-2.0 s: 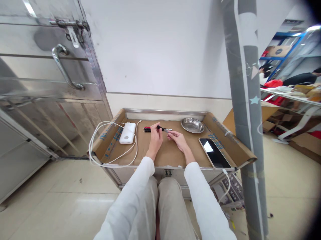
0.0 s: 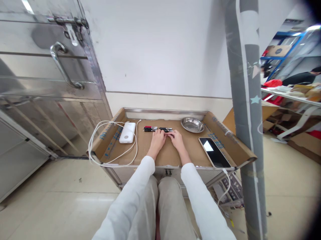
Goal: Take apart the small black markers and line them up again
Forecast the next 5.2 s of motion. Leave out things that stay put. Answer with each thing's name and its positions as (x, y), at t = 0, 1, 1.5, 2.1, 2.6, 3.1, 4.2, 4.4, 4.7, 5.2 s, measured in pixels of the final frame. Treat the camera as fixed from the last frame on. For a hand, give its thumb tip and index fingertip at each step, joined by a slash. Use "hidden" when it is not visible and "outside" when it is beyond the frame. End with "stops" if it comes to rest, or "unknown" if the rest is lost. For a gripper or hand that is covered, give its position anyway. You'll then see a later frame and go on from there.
small black marker: (150, 131) (150, 131) hidden hidden hidden hidden (161, 130) (168, 133) (170, 136) (167, 134)
left hand: (165, 135)/(165, 135) (163, 135)/(164, 134) (152, 134)/(151, 130) (152, 134)/(151, 130) (151, 134)/(151, 132) (151, 134)/(151, 132) (158, 132)/(157, 131) (166, 134)/(166, 132) (170, 137)/(171, 133) (164, 132)/(163, 127)
right hand: (169, 134)/(166, 135) (172, 135)/(168, 134) (174, 135)/(170, 133) (163, 139)/(162, 138) (168, 135)/(165, 134) (167, 137)/(161, 134) (171, 129)/(168, 129) (177, 129)/(172, 133) (174, 133)/(171, 134) (172, 134)/(169, 133)

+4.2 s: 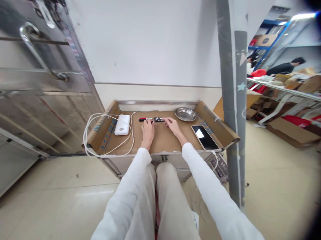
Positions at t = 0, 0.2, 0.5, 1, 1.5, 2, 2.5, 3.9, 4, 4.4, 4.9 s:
small black marker: (155, 121) (163, 123) (165, 125) (161, 124) stops
left hand: (153, 123)/(152, 122) (161, 124)/(161, 123) (165, 127)/(166, 124) (158, 122)/(158, 118) (155, 123)/(155, 122) (159, 129)/(160, 128) (159, 130)/(160, 128) (161, 131)/(161, 129) (159, 129)/(159, 128) (157, 127)/(157, 127) (156, 127)/(158, 127)
right hand: (165, 120)/(163, 120) (171, 119)/(167, 123) (168, 123)/(166, 125) (167, 124)/(164, 123) (167, 125)/(166, 122) (164, 127)/(164, 126) (163, 129)/(162, 127) (167, 128)/(164, 127) stops

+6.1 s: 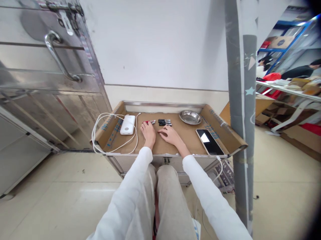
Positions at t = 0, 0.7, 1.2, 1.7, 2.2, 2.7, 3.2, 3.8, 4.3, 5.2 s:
small black marker: hidden (154, 123) (163, 124) (164, 125) (164, 124) (163, 125) (167, 128) stops
left hand: (149, 126)/(150, 125) (155, 124)/(155, 123) (164, 127)/(166, 124) (164, 126)/(163, 121) (161, 123)/(161, 119) (159, 122)/(159, 119) (166, 131)/(166, 130) (161, 129)/(165, 127) (163, 130)/(163, 129) (161, 128)/(162, 129)
right hand: (162, 133)/(158, 131) (167, 130)/(163, 129) (170, 129)/(170, 120) (169, 131)/(165, 128) (169, 130)/(166, 127) (168, 129)/(165, 130) (173, 126)/(172, 126) (169, 129)/(166, 128) (168, 130)/(166, 129) (171, 130)/(167, 130)

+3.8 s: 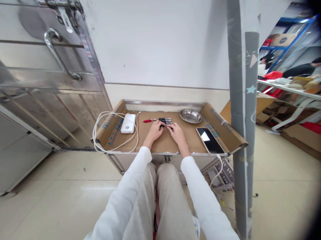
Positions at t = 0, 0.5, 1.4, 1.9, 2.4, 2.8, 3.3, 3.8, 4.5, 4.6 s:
small red marker: (149, 121) (149, 121) (149, 121) (149, 121) (149, 121) (149, 122) (164, 126) (165, 125) (162, 123) (162, 123)
left hand: (161, 128)/(165, 126) (163, 129)/(163, 128) (162, 127)/(162, 127) (160, 125)/(161, 126) (155, 125)/(155, 118) (152, 122)/(152, 122) (167, 129)/(166, 126) (166, 126)/(164, 121) (160, 121)/(159, 117) (159, 121)/(159, 118)

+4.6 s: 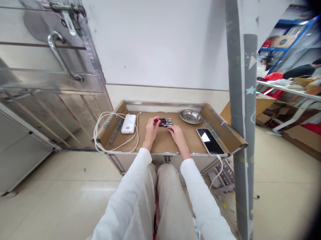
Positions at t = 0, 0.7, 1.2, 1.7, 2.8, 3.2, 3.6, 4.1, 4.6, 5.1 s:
small red marker: (162, 123) (166, 129) stops
left hand: (160, 122)/(159, 118) (165, 130)/(167, 129) (164, 129)/(166, 127) (165, 130)/(165, 130) (158, 127)/(159, 126) (153, 127)/(152, 125) (154, 127)/(153, 125) (159, 129)/(161, 127) (163, 133)/(164, 133) (163, 126)/(164, 125)
right hand: (169, 129)/(167, 129) (168, 130)/(166, 126) (171, 130)/(168, 131) (171, 130)/(169, 130) (173, 130)/(170, 131) (175, 129)/(174, 128) (174, 129)/(174, 128) (173, 129)/(171, 129) stops

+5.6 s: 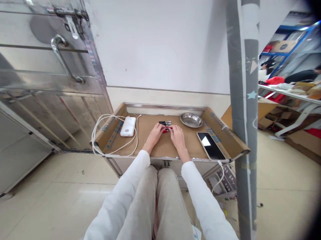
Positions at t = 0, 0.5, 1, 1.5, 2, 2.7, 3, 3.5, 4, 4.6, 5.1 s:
small black marker: (165, 128) (165, 128) (165, 128) (165, 128) (165, 128) (165, 128) (165, 128) (165, 129) (165, 129) (166, 131) (156, 127)
small red marker: (167, 130) (166, 130) (167, 129) (170, 129) (166, 129) (150, 125) stops
left hand: (164, 129)/(166, 128) (165, 129)/(167, 129) (165, 130)/(166, 128) (168, 134)/(167, 133) (166, 130)/(165, 129) (155, 125)/(155, 125) (156, 126)/(158, 125) (162, 131)/(162, 131) (164, 132)/(166, 132) (166, 132)/(167, 131) (159, 128)/(159, 127)

